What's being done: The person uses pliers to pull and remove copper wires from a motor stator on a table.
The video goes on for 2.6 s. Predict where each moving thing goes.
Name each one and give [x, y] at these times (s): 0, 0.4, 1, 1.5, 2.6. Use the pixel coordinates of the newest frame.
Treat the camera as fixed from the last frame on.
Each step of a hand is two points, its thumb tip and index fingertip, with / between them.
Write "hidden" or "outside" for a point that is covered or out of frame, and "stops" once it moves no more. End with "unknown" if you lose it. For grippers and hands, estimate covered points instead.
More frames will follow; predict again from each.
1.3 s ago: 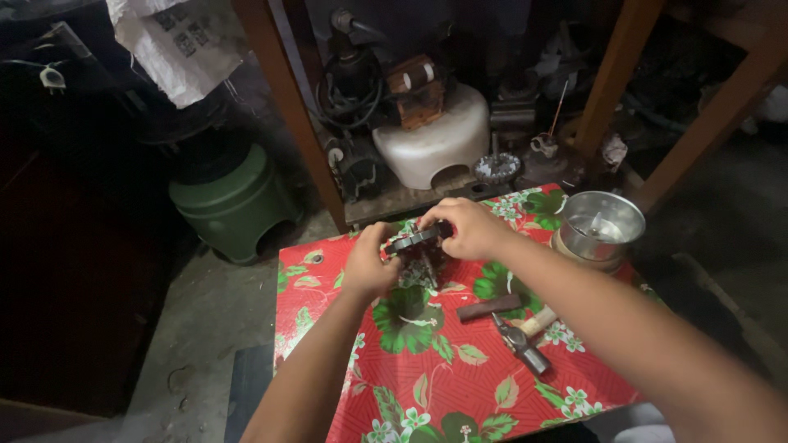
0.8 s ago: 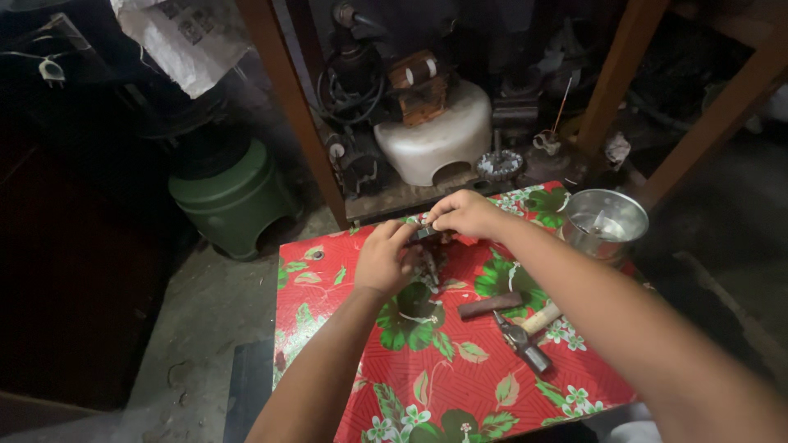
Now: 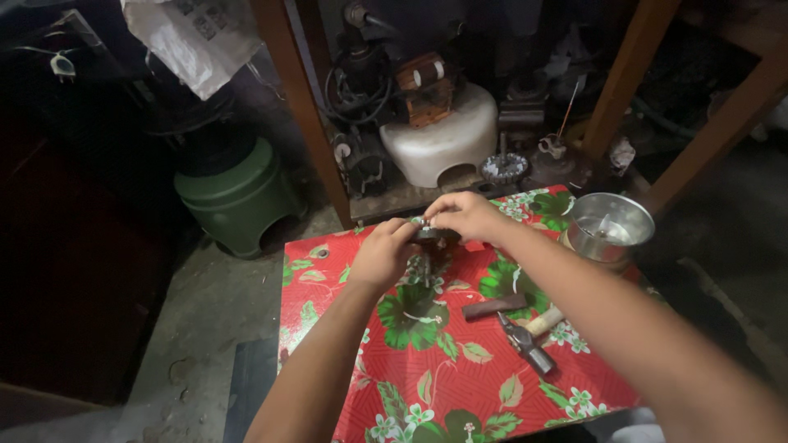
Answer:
left hand: [417, 250]/[418, 228] [418, 249]/[419, 227] [424, 248]/[424, 226] [425, 250]/[439, 229] [415, 245]/[428, 222]

